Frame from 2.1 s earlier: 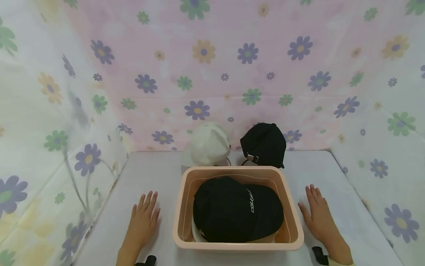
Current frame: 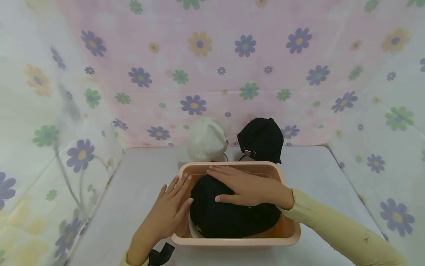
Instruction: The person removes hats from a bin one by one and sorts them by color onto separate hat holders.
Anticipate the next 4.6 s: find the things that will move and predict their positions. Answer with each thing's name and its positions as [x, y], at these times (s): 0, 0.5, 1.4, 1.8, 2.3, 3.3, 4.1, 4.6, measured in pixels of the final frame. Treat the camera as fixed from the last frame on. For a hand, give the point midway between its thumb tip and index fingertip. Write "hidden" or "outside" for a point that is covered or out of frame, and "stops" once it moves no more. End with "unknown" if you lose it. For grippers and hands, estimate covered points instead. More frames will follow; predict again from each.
black cap with white lettering: [231, 212] [231, 212] [231, 209] [230, 205] [231, 200] [249, 146] [263, 138] [263, 141]
right hand: [208, 186] [198, 194] [201, 200] [206, 194] [216, 180] [246, 121] [249, 118] [248, 124]

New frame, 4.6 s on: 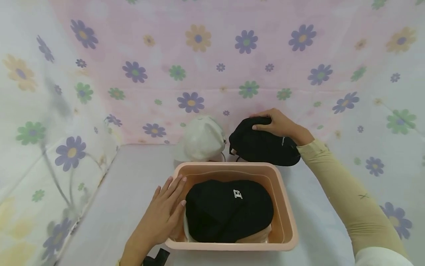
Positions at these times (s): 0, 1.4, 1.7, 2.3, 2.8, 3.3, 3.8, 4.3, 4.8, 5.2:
right hand: [247, 124] [251, 121] [265, 121] [285, 138] [288, 144] [288, 147] [292, 142] [289, 144] [288, 139] [287, 139]

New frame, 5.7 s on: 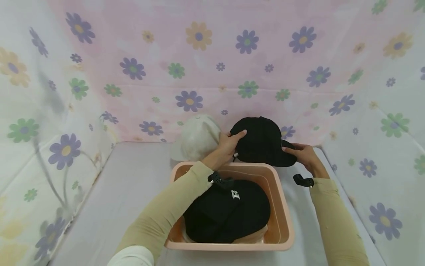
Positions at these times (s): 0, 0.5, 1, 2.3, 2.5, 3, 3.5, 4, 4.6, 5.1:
left hand: [240, 132] [233, 131] [233, 131] [229, 132] [226, 126] [194, 134] [171, 178] [178, 190] [182, 191] [182, 191]
right hand: [282, 145] [281, 144] [280, 144] [285, 140] [282, 136] [251, 151] [211, 186] [191, 205] [193, 218] [194, 214]

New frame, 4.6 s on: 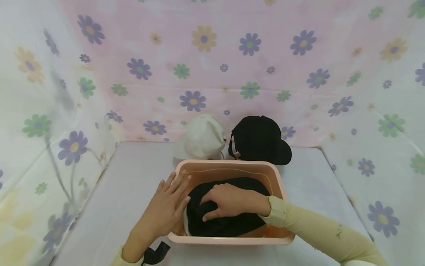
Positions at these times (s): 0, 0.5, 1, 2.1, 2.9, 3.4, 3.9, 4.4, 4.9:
black cap with white letter emblem: [228, 213] [228, 212] [228, 210] [231, 191] [273, 122] [262, 131] [261, 137] stops
right hand: [197, 213] [198, 210] [203, 205] [227, 171] [285, 102] [265, 110] [251, 117] [249, 121] [251, 123]

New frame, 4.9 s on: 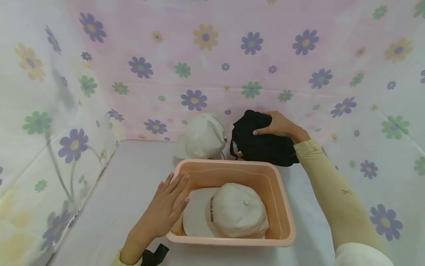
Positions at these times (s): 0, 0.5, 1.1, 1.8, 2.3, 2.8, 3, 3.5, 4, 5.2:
left hand: [185, 186] [185, 186] [184, 181] [218, 119] [228, 121] [234, 125] [237, 128] [240, 119] [241, 124] [238, 127]
right hand: [252, 123] [252, 122] [260, 115] [286, 132] [285, 141] [287, 150] [288, 151] [288, 143] [286, 145] [286, 139]

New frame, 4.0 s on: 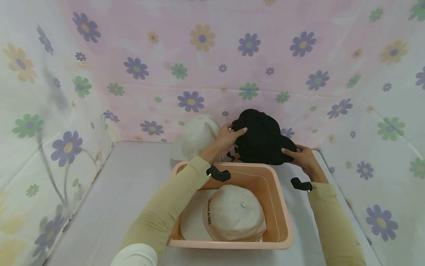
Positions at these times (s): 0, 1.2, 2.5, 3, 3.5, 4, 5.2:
left hand: [238, 125] [235, 128] [230, 132] [231, 133] [226, 134] [236, 159] [246, 200]
right hand: [283, 147] [283, 140] [278, 150] [283, 150] [278, 150] [264, 176] [262, 200]

